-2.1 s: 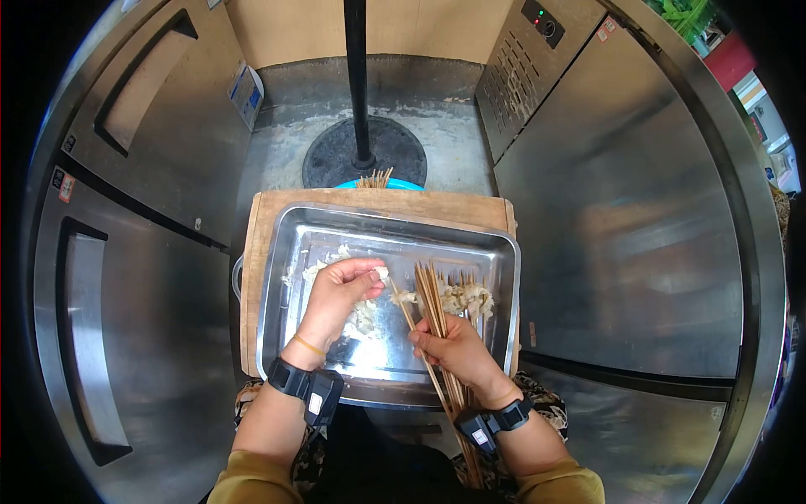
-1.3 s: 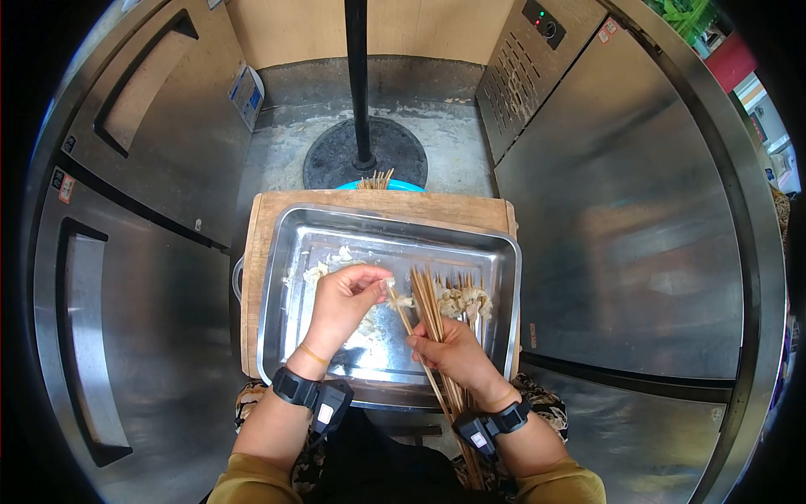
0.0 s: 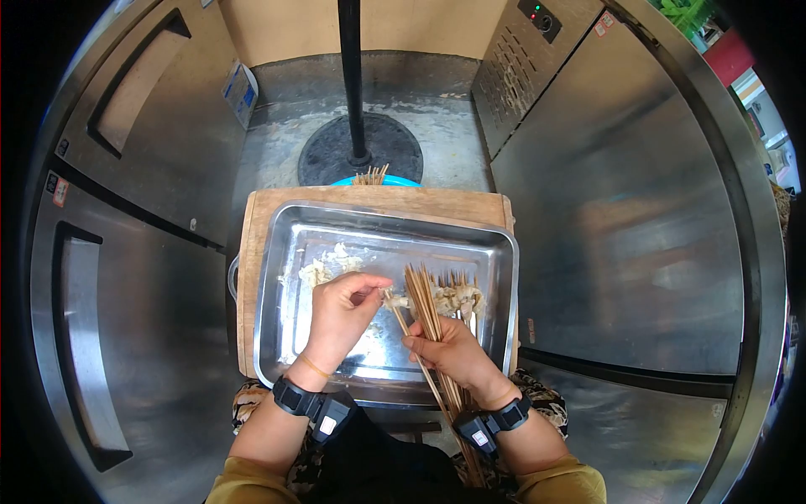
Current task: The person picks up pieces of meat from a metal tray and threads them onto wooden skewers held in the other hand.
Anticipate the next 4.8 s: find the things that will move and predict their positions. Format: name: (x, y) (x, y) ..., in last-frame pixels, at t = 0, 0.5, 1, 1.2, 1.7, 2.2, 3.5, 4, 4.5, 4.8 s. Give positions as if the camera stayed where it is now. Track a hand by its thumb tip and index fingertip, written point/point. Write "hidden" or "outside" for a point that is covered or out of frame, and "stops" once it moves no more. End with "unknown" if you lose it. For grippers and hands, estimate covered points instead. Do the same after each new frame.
pale meat piece: (385, 294) (404, 301) (410, 302) (407, 302) (407, 303) (403, 304) hidden hidden hidden hidden
pale meat piece: hidden hidden hidden hidden hidden (340, 289) (379, 276) (379, 274) (405, 299) (409, 291)
left hand: (378, 294)/(387, 284) (392, 304)/(401, 291) (321, 283)/(328, 272) (342, 304)/(349, 297) (340, 305)/(345, 298) (340, 294)/(337, 290) (378, 275)/(381, 270) (376, 273)/(381, 268) (395, 299)/(402, 286) (347, 300)/(354, 284)
right hand: (406, 341)/(408, 340) (411, 338)/(414, 338) (415, 330)/(417, 330) (414, 330)/(416, 332) (412, 331)/(415, 332) (409, 332)/(412, 330) (407, 336)/(407, 340) (405, 336)/(407, 338) (412, 330)/(412, 335) (418, 325)/(420, 327)

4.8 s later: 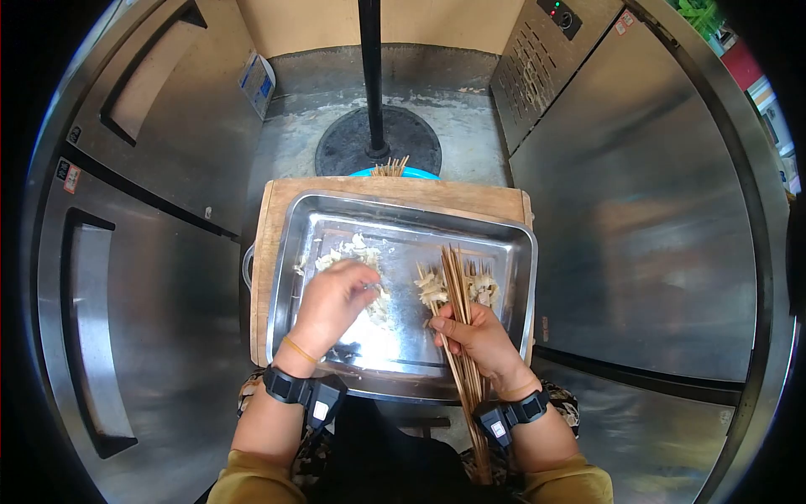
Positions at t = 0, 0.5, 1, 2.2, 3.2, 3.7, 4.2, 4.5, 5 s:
single wooden skewer: (451, 360) (447, 359) (446, 359) (437, 359) (434, 364) (439, 362) (438, 359) (441, 360) (452, 363)
pale meat piece: hidden hidden hidden (397, 256) (387, 256) (398, 261) (403, 270) (417, 284) (434, 299)
left hand: (364, 291)/(372, 276) (353, 274)/(357, 272) (367, 299)/(369, 297) (391, 265)/(394, 259) (390, 260)/(391, 255) (396, 263)/(398, 257) (399, 269)/(401, 262) (409, 283)/(414, 275) (426, 303)/(430, 294)
right hand: (436, 319)/(438, 321) (432, 320)/(434, 319) (430, 322)/(433, 320) (422, 329)/(424, 331) (417, 334)/(419, 336) (425, 325)/(420, 328) (424, 326)/(421, 325) (426, 325)/(423, 323) (436, 322)/(436, 323)

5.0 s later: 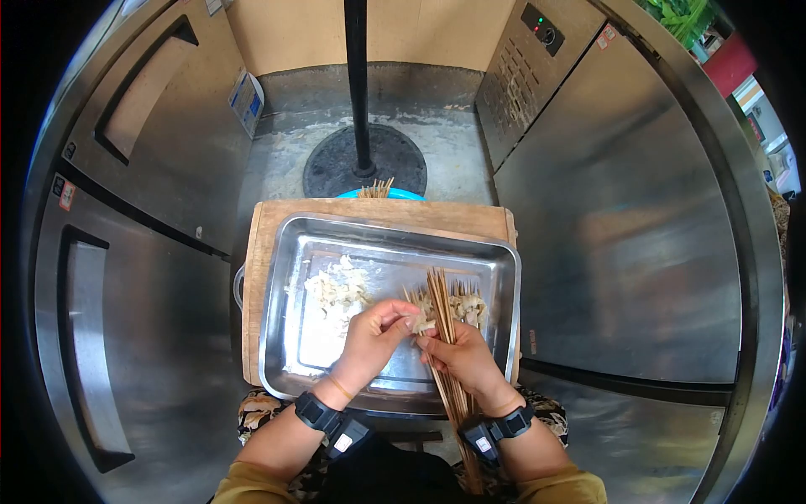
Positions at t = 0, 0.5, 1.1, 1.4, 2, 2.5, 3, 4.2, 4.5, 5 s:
pale meat piece: hidden hidden hidden hidden hidden hidden (355, 273) (383, 286) (391, 291) (396, 292)
left hand: (412, 322)/(416, 313) (409, 310)/(411, 302) (392, 301)/(396, 304) (328, 286)/(326, 273) (338, 304)/(337, 296) (357, 304)/(358, 295) (351, 281)/(355, 274) (378, 290)/(384, 282) (384, 295)/(390, 287) (395, 307)/(397, 288)
right hand: (422, 340)/(422, 340) (416, 340)/(404, 347) (412, 335)/(401, 341) (411, 341)/(405, 346) (407, 341)/(404, 345) (410, 339)/(407, 343) (408, 339)/(405, 343) (405, 346)/(403, 345) (408, 343)/(406, 344) (415, 340)/(412, 337)

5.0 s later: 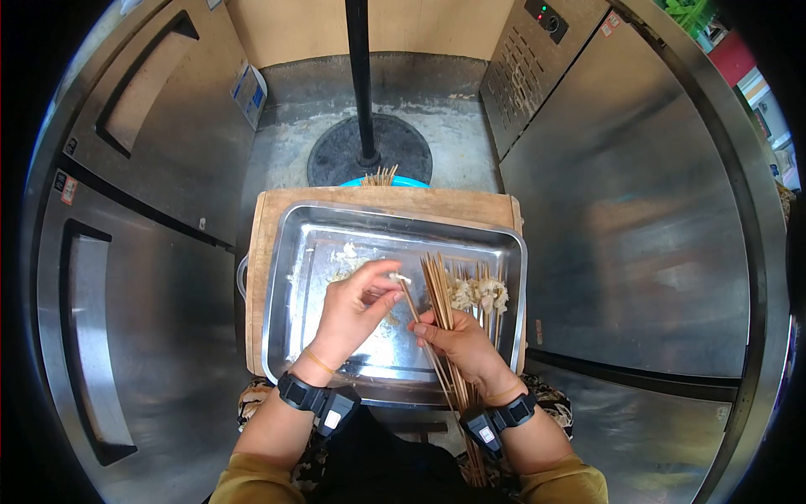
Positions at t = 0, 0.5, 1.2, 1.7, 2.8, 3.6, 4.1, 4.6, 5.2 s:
left hand: (399, 294)/(400, 274) (396, 290)/(404, 280) (370, 309)/(371, 307) (356, 289)/(361, 283) (349, 282)/(355, 258) (359, 308)/(378, 280) (363, 297)/(360, 293) (351, 293)/(353, 283) (353, 289)/(363, 271)

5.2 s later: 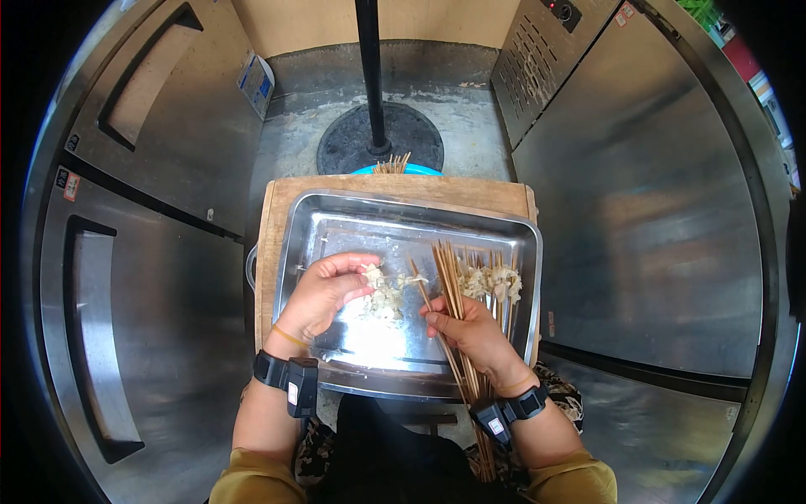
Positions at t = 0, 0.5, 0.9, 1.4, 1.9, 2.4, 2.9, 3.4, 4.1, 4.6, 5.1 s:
pale meat piece: (373, 275) (379, 268) (381, 264) (384, 259) (394, 255) (398, 257) (398, 256) (414, 269) (424, 269) (406, 276) (406, 277)
left hand: (366, 280)/(376, 261) (372, 266)/(375, 259) (380, 269)/(381, 259) (376, 262)/(380, 251) (377, 256)/(383, 251) (393, 267)/(398, 257) (391, 273)/(397, 264) (410, 282)/(417, 260) (392, 259)/(390, 254) stops
right hand: (430, 311)/(427, 309) (429, 314)/(424, 311) (429, 318)/(426, 313) (427, 317)/(422, 314) (423, 324)/(415, 321) (422, 323)/(414, 320) (419, 326)/(413, 320) (432, 319)/(427, 314) (438, 320)/(434, 317) (426, 327)/(418, 326) (425, 329)/(417, 326)

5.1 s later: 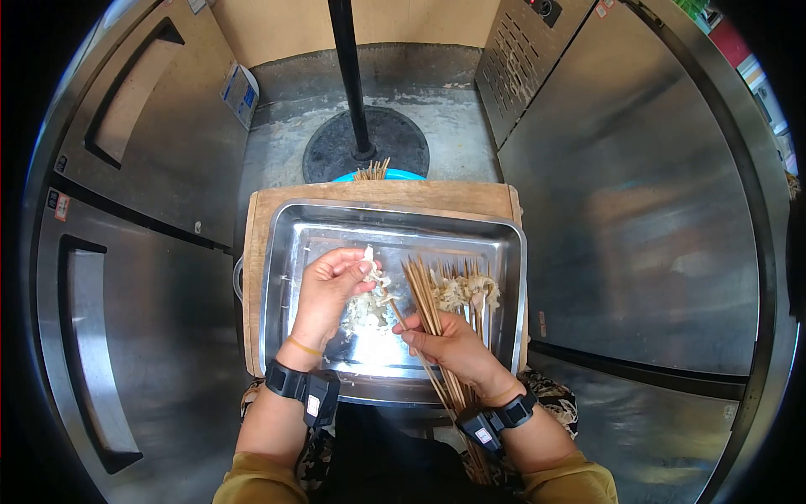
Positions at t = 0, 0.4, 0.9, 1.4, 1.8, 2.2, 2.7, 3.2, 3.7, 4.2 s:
pale meat piece: (369, 260) (377, 274) (375, 276) (385, 284) (387, 277) (390, 282) (395, 293) (408, 296) stops
left hand: (366, 266)/(368, 259) (372, 274)/(381, 260) (366, 273)/(376, 260) (377, 280)/(386, 271) (374, 271)/(384, 264) (377, 276)/(391, 272) (382, 280)/(398, 281) (372, 276)/(382, 272) (352, 294)/(352, 282) (337, 277)/(333, 275)
right hand: (405, 337)/(398, 334) (403, 338)/(394, 335) (405, 333)/(396, 331) (405, 332)/(398, 329) (406, 333)/(399, 329) (406, 333)/(399, 330) (405, 332)/(406, 335) (416, 324)/(415, 326) stops

